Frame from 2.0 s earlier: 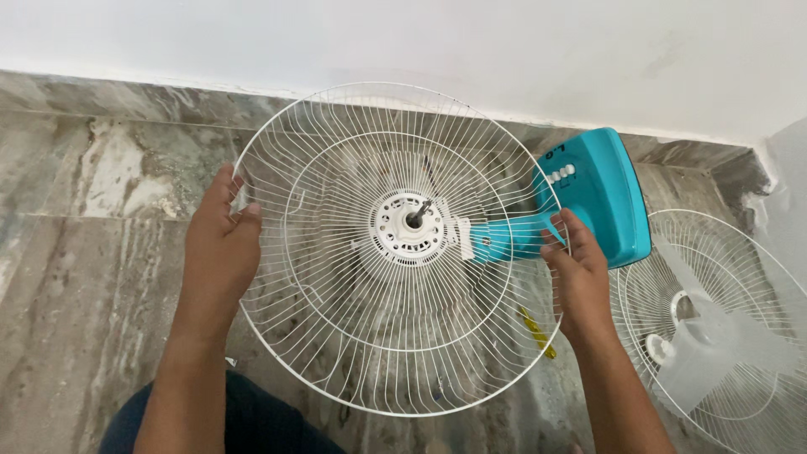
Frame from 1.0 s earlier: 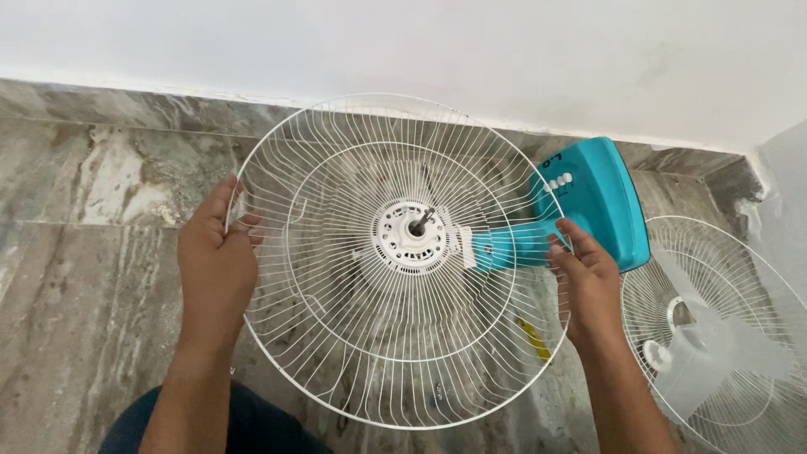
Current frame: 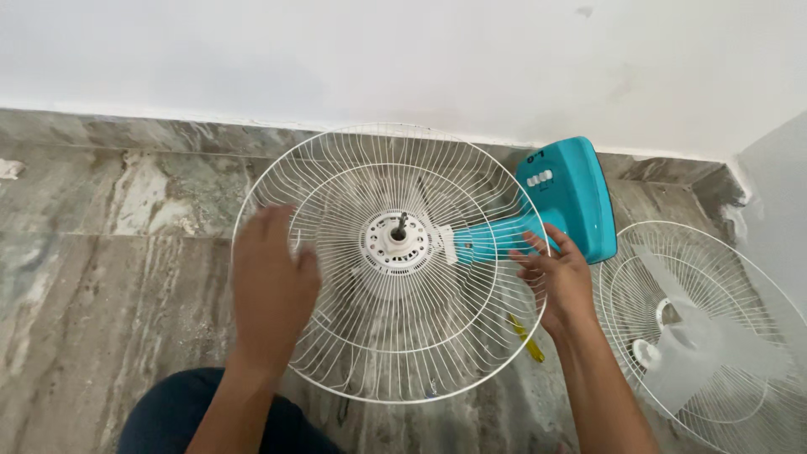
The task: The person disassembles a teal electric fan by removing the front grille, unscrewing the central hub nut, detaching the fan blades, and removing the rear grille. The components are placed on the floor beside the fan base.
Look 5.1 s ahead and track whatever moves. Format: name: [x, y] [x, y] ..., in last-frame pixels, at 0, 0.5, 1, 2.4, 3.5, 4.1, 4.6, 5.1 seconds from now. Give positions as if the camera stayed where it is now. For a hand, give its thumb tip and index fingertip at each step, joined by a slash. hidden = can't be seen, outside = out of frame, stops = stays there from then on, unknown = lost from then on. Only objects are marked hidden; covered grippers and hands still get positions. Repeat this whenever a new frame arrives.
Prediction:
white wire rear fan grille: [392, 260] [391, 268] [392, 266] [406, 272] stops
white plastic grille lock nut: [397, 236] [395, 243] [396, 239] [415, 252] stops
left hand: [308, 249]/[291, 206] [412, 260]/[395, 224] [400, 234]/[398, 225] [407, 274]/[408, 235] [411, 273]/[409, 237] [413, 274]/[406, 234] [425, 277]/[403, 241] [434, 276]/[402, 233]
right hand: [528, 260]/[545, 225] [531, 257]/[542, 221] [558, 236]/[514, 237] [422, 300]/[437, 254] [415, 302]/[437, 255] [412, 306]/[439, 254] [409, 305]/[439, 248] [408, 309]/[447, 247]

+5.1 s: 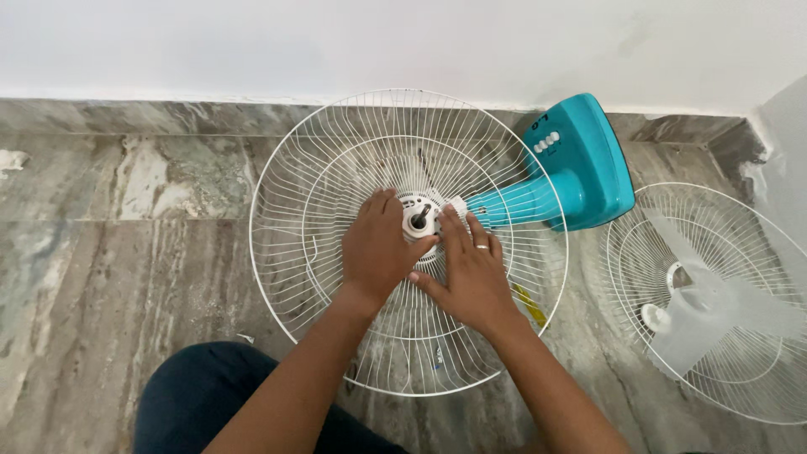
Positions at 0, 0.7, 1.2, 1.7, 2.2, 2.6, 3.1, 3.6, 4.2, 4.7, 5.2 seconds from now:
white plastic grille lock nut: [417, 222] [411, 220] [411, 221] [401, 219] [413, 224] stops
left hand: [434, 242]/[400, 200] [424, 244]/[416, 201] [432, 242]/[411, 205] [424, 214]/[393, 218] [398, 236]/[392, 219] [406, 239]/[389, 226] [420, 242]/[411, 197] [416, 245]/[414, 198] [403, 244]/[390, 219] [416, 246]/[405, 208] [395, 238]/[395, 219]
right hand: [409, 277]/[446, 214] [422, 279]/[423, 237] [424, 271]/[432, 228] [419, 276]/[439, 219] [425, 280]/[428, 244] [425, 281]/[422, 243] [426, 278]/[421, 240] [425, 280]/[421, 241] [429, 278]/[434, 224] [427, 279]/[429, 232] [425, 286]/[423, 241]

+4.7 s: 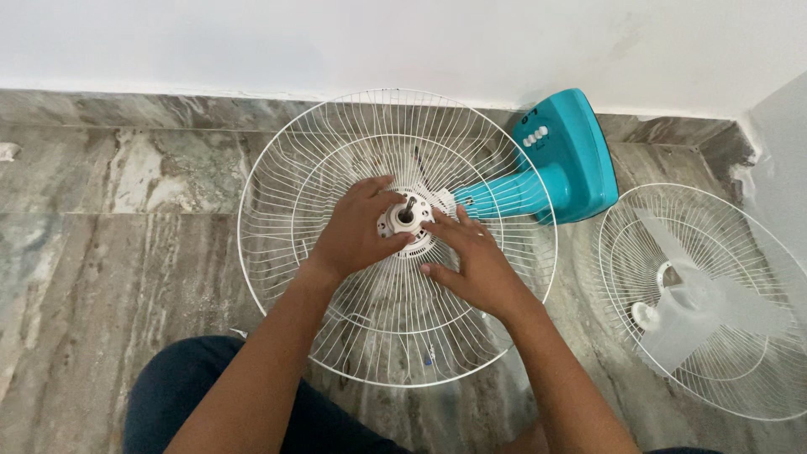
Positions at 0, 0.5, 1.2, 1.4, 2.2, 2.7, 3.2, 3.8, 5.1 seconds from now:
left hand: [411, 239]/[401, 201] [390, 231]/[390, 212] [393, 235]/[391, 205] [390, 231]/[390, 215] [389, 230]/[388, 209] [393, 230]/[406, 192] [389, 228]/[386, 216] [394, 229]/[405, 194] [392, 231]/[386, 211]

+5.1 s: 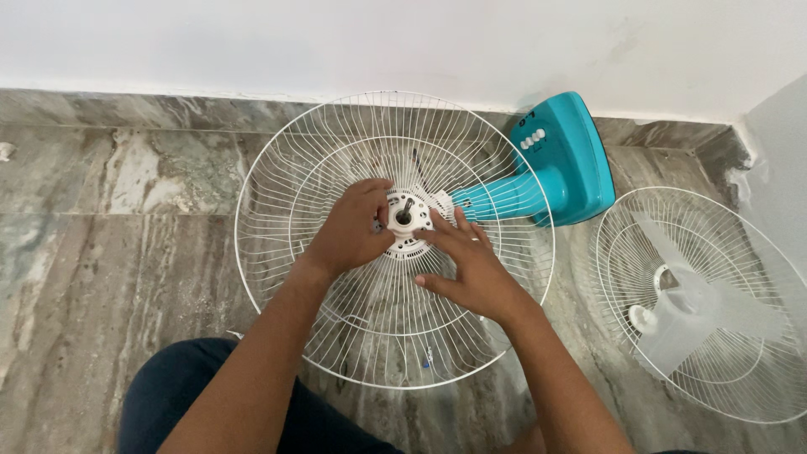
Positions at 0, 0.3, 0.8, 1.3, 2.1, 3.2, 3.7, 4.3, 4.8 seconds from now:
left hand: [391, 234]/[385, 215] [394, 233]/[401, 202] [402, 230]/[398, 191] [394, 231]/[395, 197] [398, 232]/[402, 199] [394, 232]/[397, 197] [399, 229]/[387, 210] [404, 230]/[392, 205] [400, 233]/[400, 186]

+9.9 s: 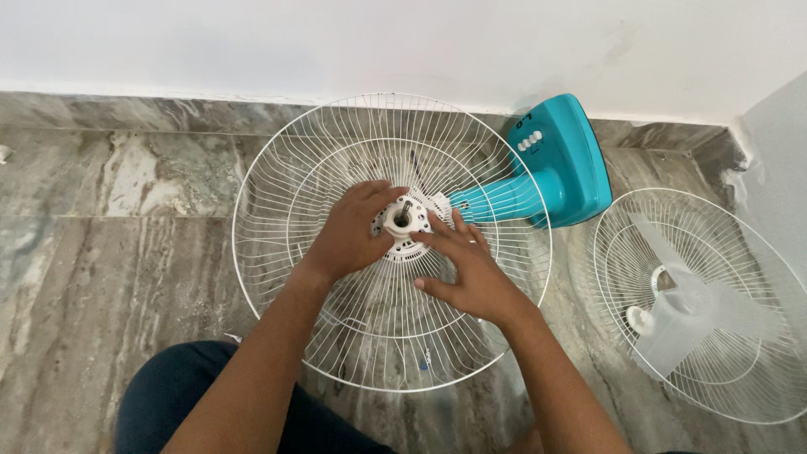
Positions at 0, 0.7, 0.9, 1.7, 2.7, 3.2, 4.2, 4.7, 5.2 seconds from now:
left hand: [399, 231]/[405, 189] [400, 232]/[393, 198] [398, 231]/[391, 189] [397, 230]/[390, 192] [397, 234]/[397, 203] [401, 232]/[395, 195] [390, 232]/[389, 186] [398, 233]/[396, 204] [408, 239]/[395, 206]

